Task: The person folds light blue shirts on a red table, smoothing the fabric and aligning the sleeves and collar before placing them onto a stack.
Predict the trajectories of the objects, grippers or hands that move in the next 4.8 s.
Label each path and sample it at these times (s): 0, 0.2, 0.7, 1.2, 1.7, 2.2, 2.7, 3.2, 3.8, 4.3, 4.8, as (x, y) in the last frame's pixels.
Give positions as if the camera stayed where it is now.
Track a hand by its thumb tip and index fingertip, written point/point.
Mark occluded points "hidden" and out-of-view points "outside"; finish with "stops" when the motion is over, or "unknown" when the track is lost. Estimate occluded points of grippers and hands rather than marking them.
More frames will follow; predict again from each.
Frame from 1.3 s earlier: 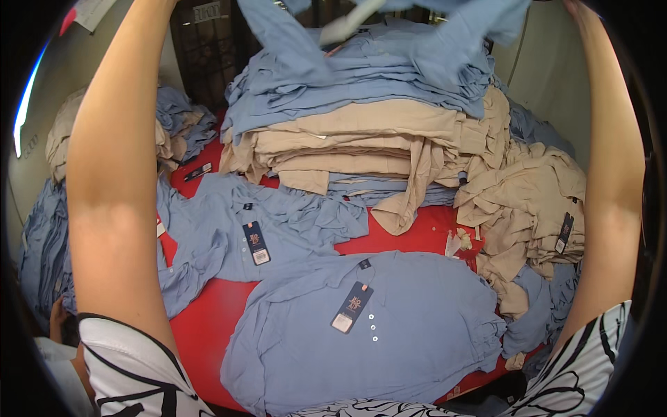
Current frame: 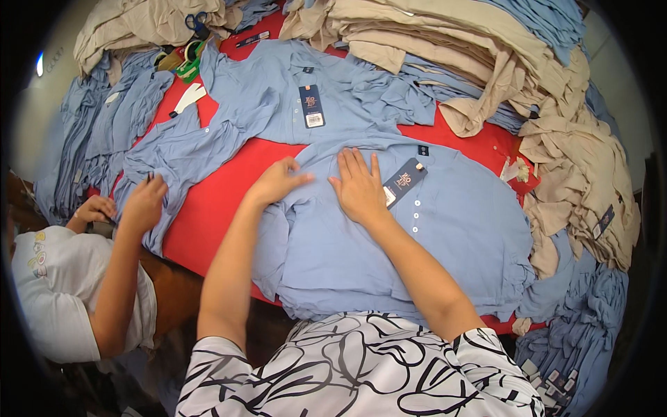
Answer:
light blue shirt with hang tag: (391, 231) (383, 230) (375, 239) (388, 256) (390, 254) (420, 239) (421, 246) (414, 231) (407, 247) (440, 293) (410, 224)
left hand: (304, 178)/(293, 172) (261, 209)/(259, 200) (181, 197)/(185, 189) (176, 146)/(186, 144) (322, 243)/(327, 196) (379, 230)/(385, 211) (381, 226)/(381, 203) (429, 284)/(430, 262) (374, 289)/(385, 267) (250, 243)/(267, 218) (473, 255)/(476, 219)
right hand: (333, 176)/(339, 154) (334, 179)/(344, 153) (338, 175)/(345, 150) (310, 274)/(301, 242) (486, 236)/(440, 220) (452, 304)/(455, 285) (486, 317)/(491, 299) (493, 297)/(498, 288) (433, 298)/(431, 285) (491, 273)/(488, 261) (498, 212)/(493, 200)

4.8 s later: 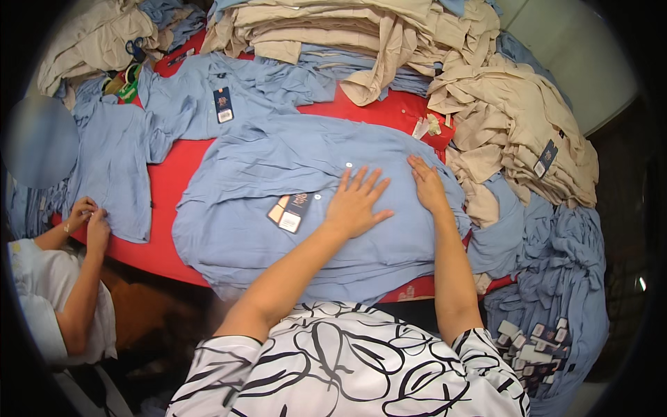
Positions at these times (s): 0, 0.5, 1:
light blue shirt with hang tag: (328, 198) (329, 201) (315, 205)
left hand: (389, 211)/(384, 175) (385, 211)/(377, 175) (387, 223)/(382, 190)
right hand: (416, 170)/(409, 159) (460, 202)/(459, 193) (477, 165)/(474, 169)

